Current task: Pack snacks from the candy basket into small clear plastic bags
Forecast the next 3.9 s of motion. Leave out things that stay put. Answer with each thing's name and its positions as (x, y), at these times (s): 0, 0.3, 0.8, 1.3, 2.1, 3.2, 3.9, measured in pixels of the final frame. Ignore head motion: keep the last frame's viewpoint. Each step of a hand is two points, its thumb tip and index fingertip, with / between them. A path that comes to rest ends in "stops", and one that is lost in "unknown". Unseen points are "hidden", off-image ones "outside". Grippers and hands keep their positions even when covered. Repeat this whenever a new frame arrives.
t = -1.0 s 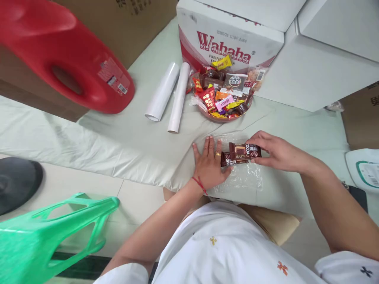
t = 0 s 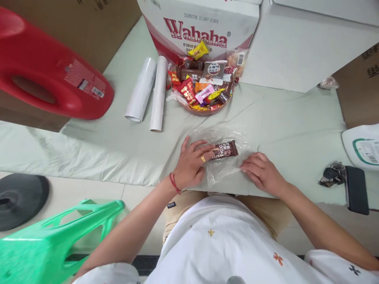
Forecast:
clear plastic bag: (225, 158) (223, 153) (220, 146) (215, 143) (219, 141) (223, 150) (216, 148)
left hand: (201, 168)/(217, 155) (195, 165)/(213, 155) (203, 160)/(204, 162) (189, 151)/(188, 151) (216, 151)/(218, 143) (198, 169)/(206, 162) (221, 164)/(232, 155)
right hand: (246, 170)/(239, 170) (245, 154)/(239, 155) (243, 141)/(241, 144) (237, 136)/(237, 135) (219, 132)/(218, 133) (254, 145)/(248, 141) (225, 144)/(226, 145)

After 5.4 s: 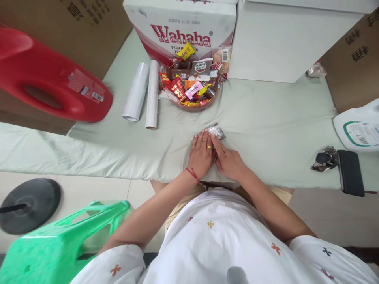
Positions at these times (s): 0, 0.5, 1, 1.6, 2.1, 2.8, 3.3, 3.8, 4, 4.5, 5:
brown chocolate snack bar: (216, 133) (217, 137) (212, 148) (219, 151) (210, 150) (221, 163) (252, 155) hidden hidden hidden hidden
clear plastic bag: (216, 133) (217, 139) (214, 150) (219, 151) (211, 150) (221, 165) (252, 155) hidden hidden hidden hidden
crumpled clear plastic bag: (168, 95) (168, 95) (168, 95) (168, 95) (168, 95) (168, 95) (168, 95) (168, 95) (168, 95) (169, 94) (200, 154)
left hand: (212, 148)/(213, 134) (208, 139)/(211, 136) (204, 137)/(201, 142) (207, 144)/(204, 144) (208, 145)/(206, 145) (225, 160)/(225, 150) (218, 155)/(214, 152) (198, 157)/(199, 158) (168, 143)/(171, 147) (171, 87)/(161, 97) (200, 156)/(198, 153)
right hand: (217, 159)/(210, 137) (217, 149)/(216, 139) (231, 154)/(230, 157) (225, 157)/(221, 155) (233, 152)/(236, 141) (225, 157)/(220, 153) (250, 161)/(252, 155) unknown

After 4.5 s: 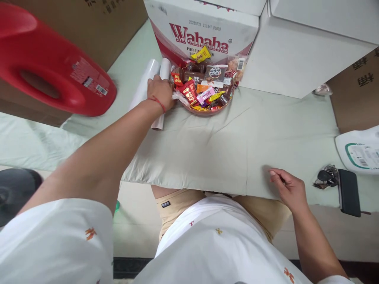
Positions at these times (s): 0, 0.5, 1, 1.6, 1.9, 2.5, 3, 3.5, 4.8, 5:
crumpled clear plastic bag: (179, 96) (208, 162) (226, 172) (227, 171) (227, 169) (226, 171) (225, 168) (223, 164) (231, 170) (233, 169)
left hand: (182, 89)/(170, 98) (208, 165)/(205, 161) (221, 171)/(218, 169) (225, 172)/(224, 176) (220, 166)/(217, 171) (221, 168)/(218, 173) (220, 166)/(214, 169) (206, 160)/(200, 163) (232, 175)/(229, 170) (236, 177)/(231, 173)
right hand: (271, 174)/(268, 172) (237, 175)/(234, 169) (232, 172)/(230, 168) (230, 176)/(233, 170) (233, 173)/(234, 170) (230, 178)/(234, 163) (241, 169)/(240, 164) (250, 169)/(249, 168) (237, 163)/(233, 167) (235, 164)/(231, 167)

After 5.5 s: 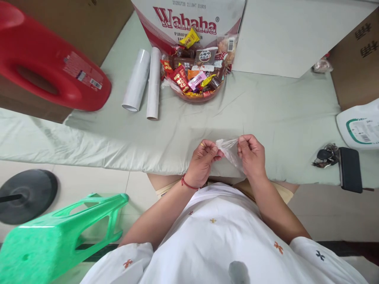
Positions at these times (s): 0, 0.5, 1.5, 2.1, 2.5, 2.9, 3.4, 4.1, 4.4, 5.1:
crumpled clear plastic bag: (230, 151) (224, 142) (231, 143) (223, 146) (224, 142) (221, 137) (231, 125) (239, 116) (238, 123) (236, 124)
left hand: (220, 147)/(214, 148) (224, 149)/(218, 151) (236, 155)/(230, 152) (227, 141)/(221, 146) (226, 137)/(222, 142) (224, 136)/(220, 141) (232, 119)/(226, 124) (238, 118)/(232, 125) (240, 121)/(233, 128) (236, 117)/(228, 124)
right hand: (240, 137)/(238, 144) (230, 143)/(230, 146) (237, 135)/(237, 141) (246, 138)/(234, 144) (238, 145)/(239, 150) (230, 147)/(233, 149) (242, 134)/(242, 137) (237, 119)/(235, 125) (237, 119)/(236, 124) (239, 119)/(239, 124)

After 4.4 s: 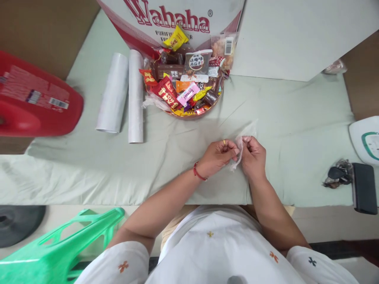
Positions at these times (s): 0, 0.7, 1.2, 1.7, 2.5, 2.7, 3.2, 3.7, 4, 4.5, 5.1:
crumpled clear plastic bag: (241, 147) (238, 149) (259, 152) (244, 157) (250, 156) (245, 155) (250, 157) (242, 160) (247, 163) (247, 162) (258, 182)
left hand: (244, 150)/(235, 153) (240, 144)/(229, 148) (233, 139)/(225, 144) (243, 149)/(232, 152) (244, 155)/(235, 155) (238, 145)/(228, 148) (236, 142)/(230, 146) (244, 156)/(245, 161) (253, 170)/(247, 170) (241, 165)/(234, 164) (225, 183)/(219, 182)
right hand: (240, 140)/(238, 145) (242, 142)/(241, 146) (267, 143)/(268, 148) (251, 147)/(252, 151) (264, 144)/(261, 148) (260, 143)/(258, 148) (270, 143)/(268, 149) (258, 146)/(256, 150) (255, 147)/(253, 150) (265, 150)/(263, 154) (280, 173)/(276, 174)

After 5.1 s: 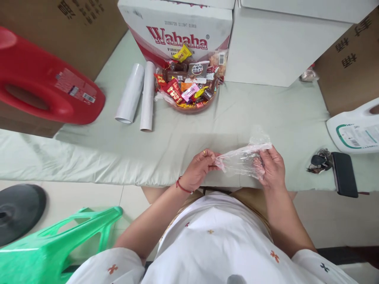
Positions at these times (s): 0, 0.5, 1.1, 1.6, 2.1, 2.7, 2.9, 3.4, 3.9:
crumpled clear plastic bag: (244, 156) (242, 161) (241, 162) (239, 162) (240, 163) (241, 163) (238, 162) (240, 165) (238, 171)
left hand: (216, 156)/(213, 159) (241, 150)/(237, 160) (229, 143)/(227, 154) (238, 149)/(231, 157) (229, 143)/(231, 152) (232, 142)/(227, 147) (228, 137)/(225, 145) (236, 148)/(232, 159) (226, 144)/(227, 157)
right hand: (260, 147)/(260, 153) (252, 154)/(251, 158) (255, 154)/(253, 158) (250, 155)/(249, 160) (255, 157)/(252, 160) (252, 159)/(251, 162) (250, 159)/(249, 162) (253, 156)/(251, 159) (257, 156)/(255, 159)

